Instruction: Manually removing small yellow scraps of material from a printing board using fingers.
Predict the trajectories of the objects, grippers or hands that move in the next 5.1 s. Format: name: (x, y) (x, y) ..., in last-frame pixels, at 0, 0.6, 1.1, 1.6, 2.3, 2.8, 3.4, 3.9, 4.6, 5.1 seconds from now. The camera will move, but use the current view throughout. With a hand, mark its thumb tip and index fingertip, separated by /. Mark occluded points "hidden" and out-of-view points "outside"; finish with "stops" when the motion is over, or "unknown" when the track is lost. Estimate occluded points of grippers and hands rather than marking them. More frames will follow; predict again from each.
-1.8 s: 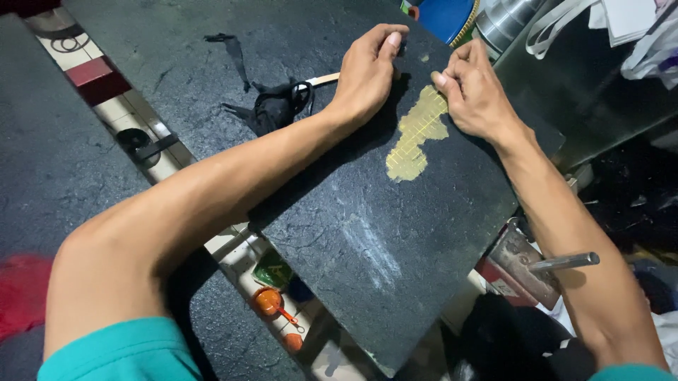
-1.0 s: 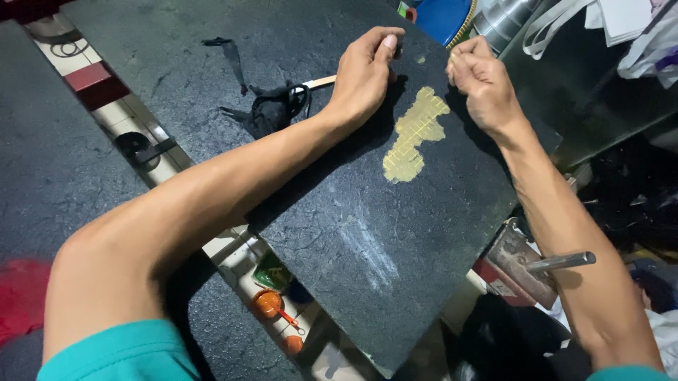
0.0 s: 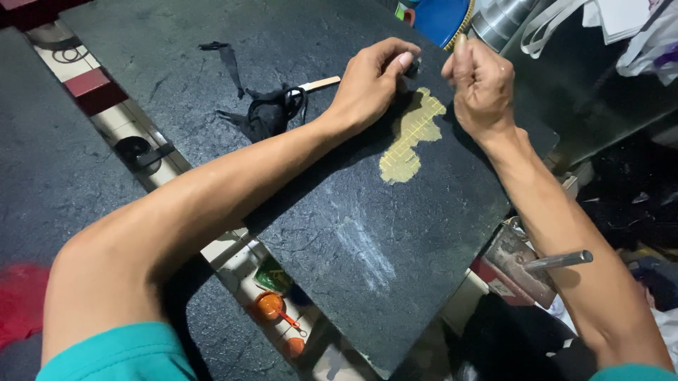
small dark wad of peeled scraps: (411, 68) (424, 80) hidden hidden hidden hidden (389, 58) (394, 61) (402, 65) (405, 64)
left hand: (408, 55)/(421, 53) (430, 56)/(406, 90) (435, 67)/(448, 78) (441, 65)/(432, 84) (411, 61)/(420, 42) (411, 54)/(416, 40) (386, 28)/(396, 60) (404, 39)/(398, 59) (400, 47)/(411, 49) (420, 57)/(409, 76)
right hand: (459, 51)/(448, 77) (432, 71)/(438, 99) (421, 82)/(443, 94) (447, 53)/(446, 72) (460, 49)/(442, 63) (406, 160)/(418, 99) (401, 186)/(391, 120) (396, 190)/(395, 129) (399, 204)/(393, 134) (462, 150)/(440, 129)

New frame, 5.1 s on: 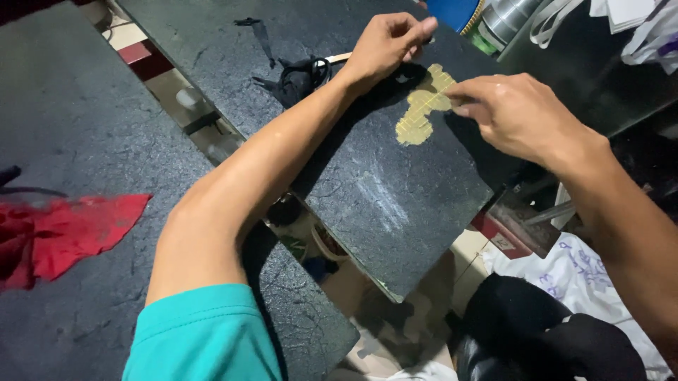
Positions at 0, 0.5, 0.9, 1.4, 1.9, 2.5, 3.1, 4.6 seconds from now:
left hand: (433, 25)/(423, 45) (420, 16)/(433, 30) (426, 5)/(411, 41) (426, 7)/(415, 36) (424, 9)/(412, 36) (425, 10)/(417, 38) stops
right hand: (467, 109)/(448, 92) (471, 76)/(459, 66) (451, 66)/(440, 56) (453, 70)/(439, 64) (458, 63)/(447, 61) (448, 66)/(443, 61) (462, 58)/(448, 65) (453, 60)/(446, 57)

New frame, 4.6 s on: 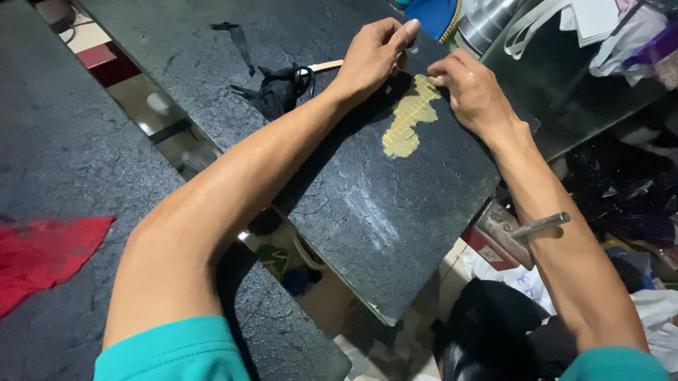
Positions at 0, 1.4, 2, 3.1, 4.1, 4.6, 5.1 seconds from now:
right hand: (440, 73)/(433, 70) (433, 75)/(437, 78) (447, 75)/(439, 80) (435, 69)/(451, 96) (431, 70)/(444, 86) (436, 70)/(446, 89) (454, 55)/(446, 86)

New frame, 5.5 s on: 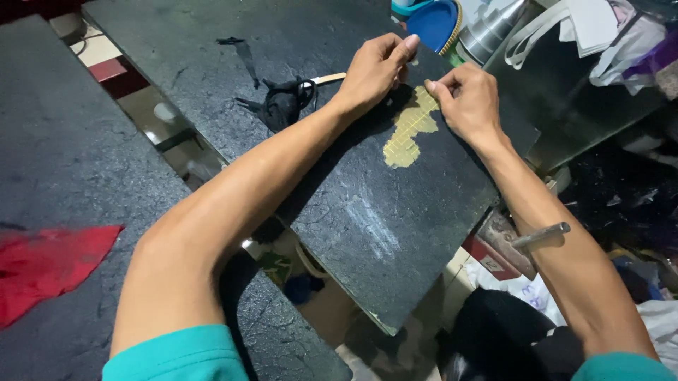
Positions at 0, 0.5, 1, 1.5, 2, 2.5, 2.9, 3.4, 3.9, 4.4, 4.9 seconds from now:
right hand: (428, 82)/(442, 94) (435, 80)/(447, 100) (435, 79)/(449, 98) (429, 81)/(442, 96) (434, 78)/(445, 96) (429, 82)/(444, 98) (434, 79)/(445, 96) (435, 67)/(450, 94) (438, 84)/(450, 102) (440, 84)/(453, 100) (435, 79)/(454, 98)

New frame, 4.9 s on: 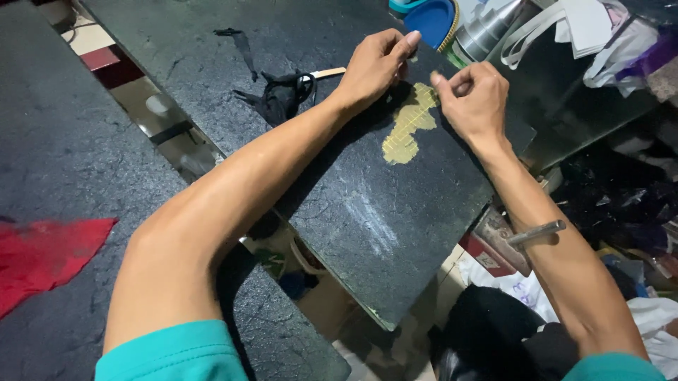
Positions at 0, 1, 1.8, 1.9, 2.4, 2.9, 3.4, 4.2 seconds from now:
left hand: (419, 36)/(407, 62) (418, 35)/(409, 62) (428, 74)/(432, 61) (430, 71)/(432, 62) (424, 70)/(437, 60) (425, 66)/(434, 67) (426, 68)/(437, 69) (431, 82)/(442, 72)
right hand: (435, 75)/(454, 95) (445, 73)/(452, 90) (455, 70)/(444, 74) (456, 71)/(441, 73) (439, 73)/(450, 77) (448, 66)/(440, 77) (444, 66)/(442, 74) (435, 74)/(443, 68)

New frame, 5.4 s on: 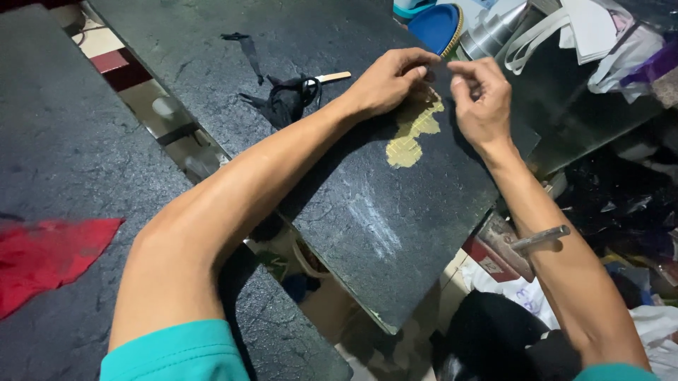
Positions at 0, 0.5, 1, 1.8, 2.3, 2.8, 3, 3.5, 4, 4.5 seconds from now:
left hand: (426, 68)/(443, 59) (428, 43)/(403, 78) (421, 61)/(427, 44) (428, 44)/(413, 70) (433, 47)/(409, 70) stops
right hand: (458, 77)/(449, 65) (456, 77)/(449, 83) (444, 87)/(452, 107) (429, 91)/(456, 106) (440, 90)/(452, 99) (448, 78)/(461, 99) (438, 91)/(455, 104) (441, 90)/(450, 98) (453, 77)/(467, 97) (441, 92)/(448, 99)

